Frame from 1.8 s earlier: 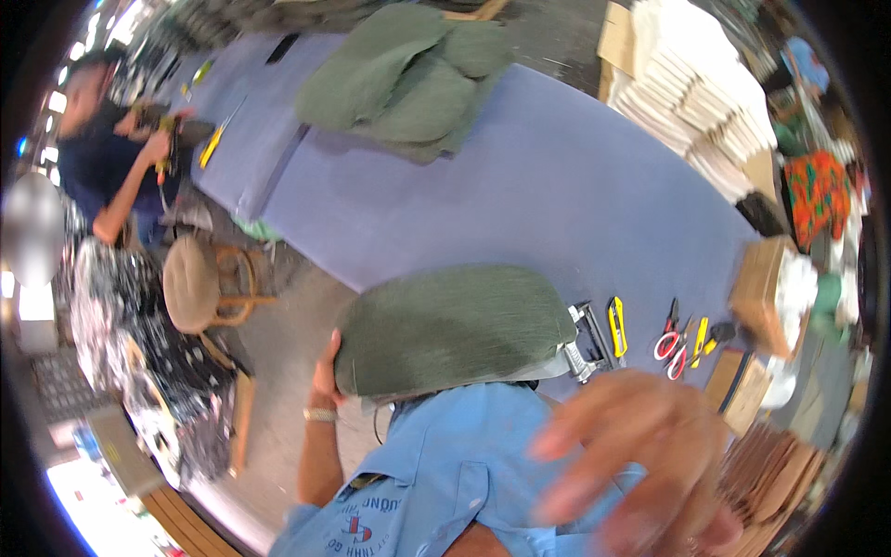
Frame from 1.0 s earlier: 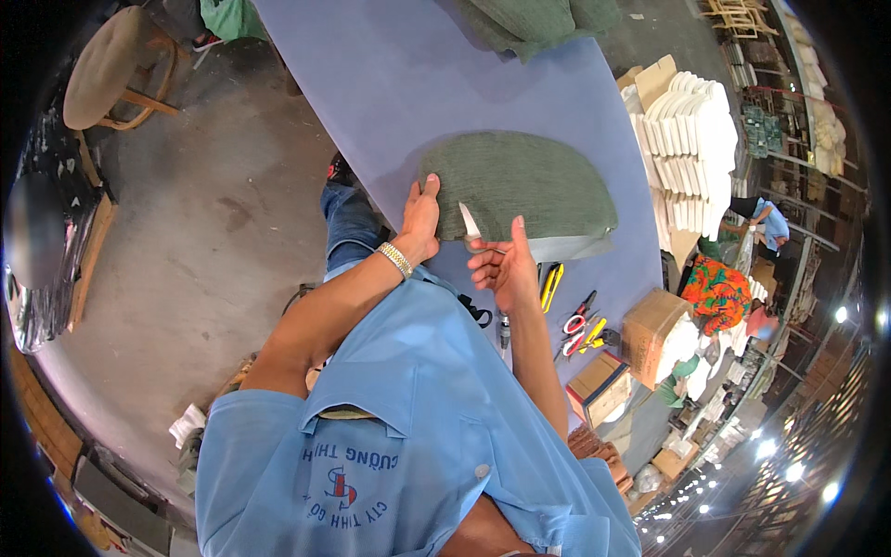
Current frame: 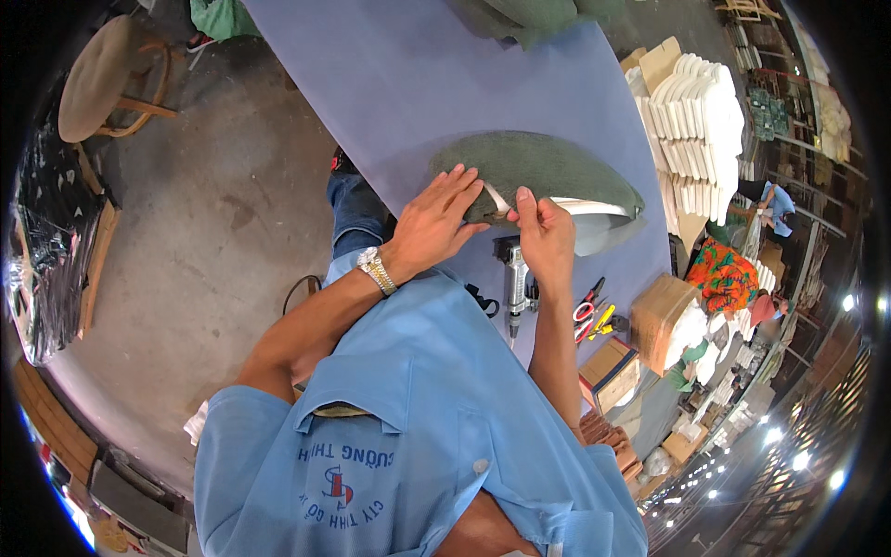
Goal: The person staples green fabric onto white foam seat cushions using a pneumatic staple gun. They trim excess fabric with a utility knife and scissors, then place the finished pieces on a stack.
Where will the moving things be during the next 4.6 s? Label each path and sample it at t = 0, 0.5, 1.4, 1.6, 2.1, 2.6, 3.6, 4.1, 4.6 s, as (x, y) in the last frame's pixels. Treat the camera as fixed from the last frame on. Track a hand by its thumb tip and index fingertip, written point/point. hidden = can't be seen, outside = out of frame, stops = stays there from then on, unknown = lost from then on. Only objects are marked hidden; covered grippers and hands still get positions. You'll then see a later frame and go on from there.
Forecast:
green fabric-covered seat cushion: (536, 185) (536, 191) (564, 167) (565, 157) (561, 150) (555, 145) (560, 174) stops
silver pneumatic staple gun: (517, 281) (517, 281) (517, 281) (517, 281) (517, 281) (517, 281) (519, 272) (545, 296) (518, 246)
left hand: (477, 229)/(479, 184) (475, 241)/(482, 195) (475, 200)/(471, 154) (476, 188)/(480, 145) (461, 193)/(474, 144) (464, 181)/(464, 135) (479, 204)/(466, 152) (485, 201)/(474, 151) (467, 205)/(479, 152)
right hand: (519, 190)/(518, 223) (516, 210)/(505, 237) (504, 178)/(494, 210) (501, 173)/(491, 201) (481, 176)/(475, 196) (470, 177)/(465, 187) (505, 292)/(529, 276) (530, 303)/(538, 289) (492, 262)/(501, 246)

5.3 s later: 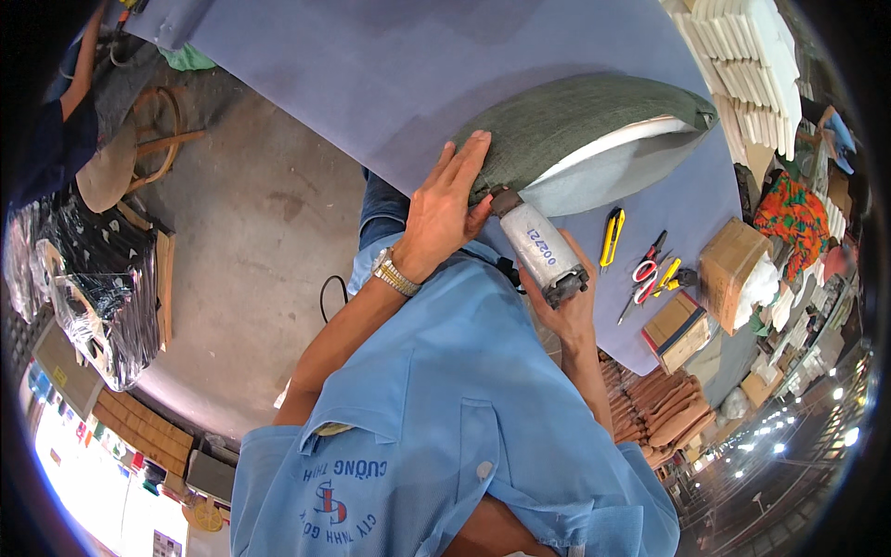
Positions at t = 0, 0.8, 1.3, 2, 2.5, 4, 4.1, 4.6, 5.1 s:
green fabric-covered seat cushion: (585, 142) (584, 141) (584, 142) (590, 128) (582, 119) (590, 134) (578, 116) (513, 39) (513, 39)
silver pneumatic staple gun: (539, 251) (542, 253) (529, 250) (524, 215) (527, 225) (514, 225) (542, 247) (555, 195) (558, 193)
left hand: (485, 198)/(484, 136) (488, 200)/(485, 137) (476, 209)/(488, 143) (472, 196)/(466, 134) (461, 177)/(459, 129) (456, 189)/(467, 145) (455, 156)/(459, 111) (375, 30)/outside unknown
right hand: (520, 266)/(531, 239) (521, 276)/(532, 241) (512, 286)/(521, 240) (498, 241)/(513, 208) (494, 231)/(509, 204) (486, 247)/(500, 216) (508, 247)/(522, 225) (529, 185)/(565, 169) (539, 199)/(572, 181)

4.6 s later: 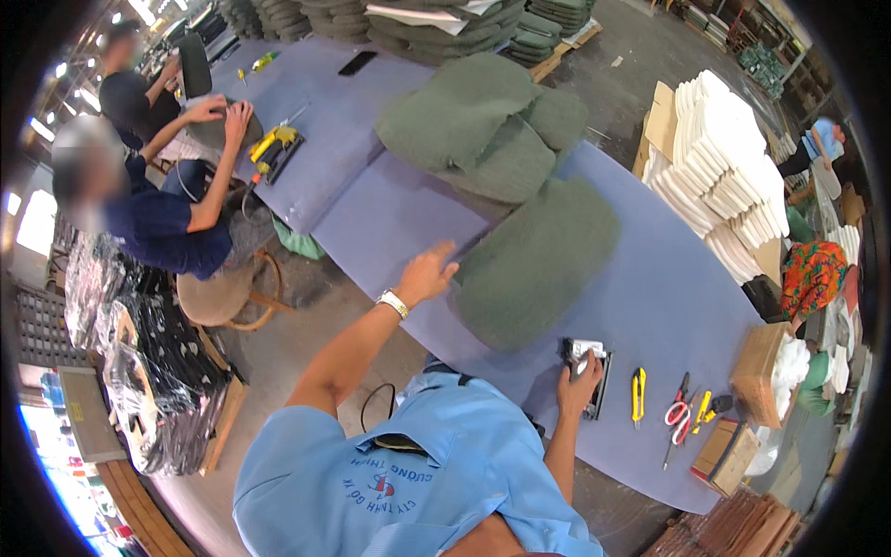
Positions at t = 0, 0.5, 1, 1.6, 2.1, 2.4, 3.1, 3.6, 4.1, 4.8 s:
green fabric-covered seat cushion: (452, 109) (450, 93) (416, 86) (450, 109) (444, 106) (430, 101) (454, 111) (462, 133) (476, 185) (486, 169)
left hand: (450, 259)/(451, 234) (444, 137)/(454, 99) (383, 96)/(364, 80) (416, 165)/(408, 115) (401, 152)/(391, 115) (384, 128)/(368, 106) (413, 162)/(405, 113) (428, 190)/(419, 135) (425, 258)/(443, 216) (399, 167)/(395, 167)
right hand: (568, 370)/(594, 351) (578, 381)/(601, 359) (577, 383)/(601, 365) (579, 386)/(604, 368) (578, 381)/(602, 366) (578, 381)/(603, 366) (581, 379)/(605, 367) (576, 300)/(584, 292) (510, 212)/(498, 213) (481, 189)/(503, 187)

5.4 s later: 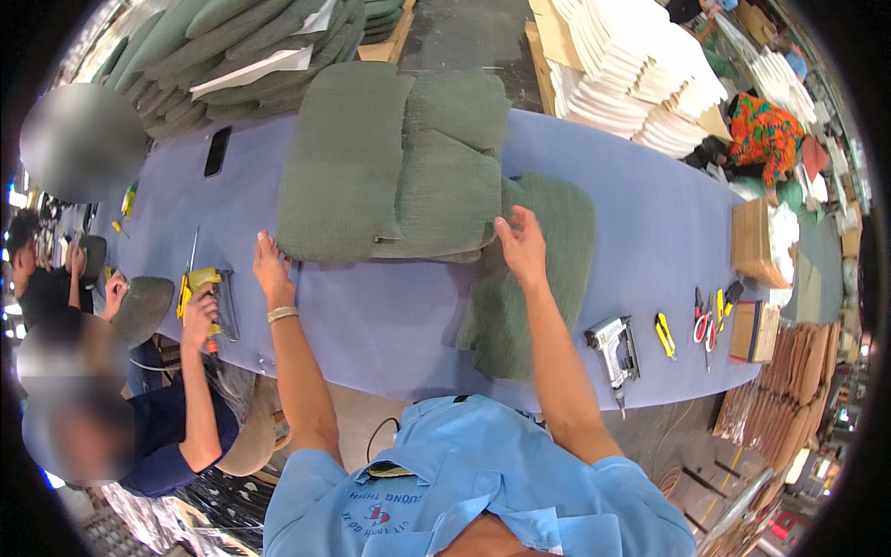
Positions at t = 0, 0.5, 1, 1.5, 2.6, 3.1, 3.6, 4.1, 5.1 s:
green fabric-covered seat cushion: (529, 274) (529, 274) (529, 274) (532, 283) (517, 314) (516, 315) (523, 289) (563, 360) (573, 332)
silver pneumatic staple gun: (614, 351) (614, 351) (614, 351) (614, 351) (608, 339) (639, 317) (656, 325) stops
left hand: (265, 232)/(270, 231) (267, 217)/(283, 213) (290, 249)/(300, 248) (484, 320)/(476, 297) (479, 361)/(449, 352) (494, 304)/(449, 303) (476, 329)/(449, 284) (455, 331)/(454, 280) (517, 328)/(491, 313)
right hand: (493, 221)/(508, 207) (480, 226)/(493, 224) (502, 247)/(499, 239) (558, 323)/(566, 319) (597, 363)/(605, 343) (627, 340)/(637, 324) (658, 311)/(667, 275) (684, 382)/(657, 348) (609, 315)/(596, 314)

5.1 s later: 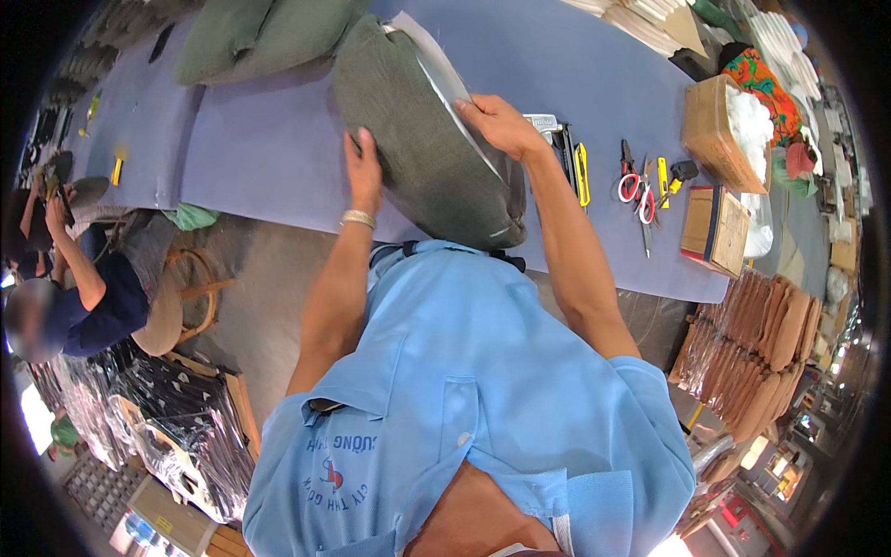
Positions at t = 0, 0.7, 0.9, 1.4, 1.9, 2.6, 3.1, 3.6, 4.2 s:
green fabric-covered seat cushion: (425, 136) (432, 126) (409, 217) (421, 230) (425, 236) (429, 199) (441, 202) (460, 203) (454, 201)
silver pneumatic staple gun: (553, 146) (553, 146) (553, 146) (553, 146) (553, 146) (553, 146) (553, 146) (553, 146) (581, 179)
left hand: (361, 131)/(353, 132) (379, 94)/(381, 94) (388, 165)/(392, 161) (392, 194)/(387, 179) (407, 199)/(416, 188) (466, 148)/(476, 150) (475, 186)/(475, 150) (473, 200)/(464, 157) (495, 203)/(482, 160)
right hand: (454, 103)/(448, 112) (466, 98)/(454, 110) (440, 206)/(434, 212) (517, 190)/(502, 182) (472, 187)/(473, 234) (471, 170)/(458, 202) (473, 182)/(457, 210) (522, 171)/(523, 179) (567, 185)/(578, 174)

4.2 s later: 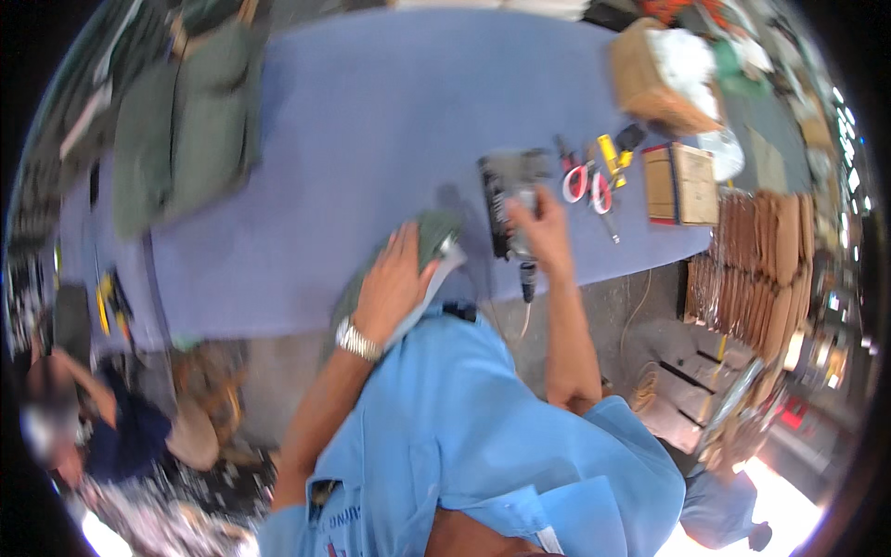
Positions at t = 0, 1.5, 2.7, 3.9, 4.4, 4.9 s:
green fabric-covered seat cushion: (400, 276) (386, 294) (413, 273) (409, 263) stops
silver pneumatic staple gun: (515, 205) (480, 280) (475, 259) (499, 264) (496, 267) (489, 268)
left hand: (438, 264)/(412, 224) (429, 272)/(414, 223) (417, 225)/(416, 198) (442, 259)/(424, 209) stops
right hand: (505, 212)/(514, 192) (472, 298)/(467, 255) (464, 276)/(475, 231) (483, 286)/(485, 242) (483, 287)/(484, 246) (475, 290)/(477, 247)

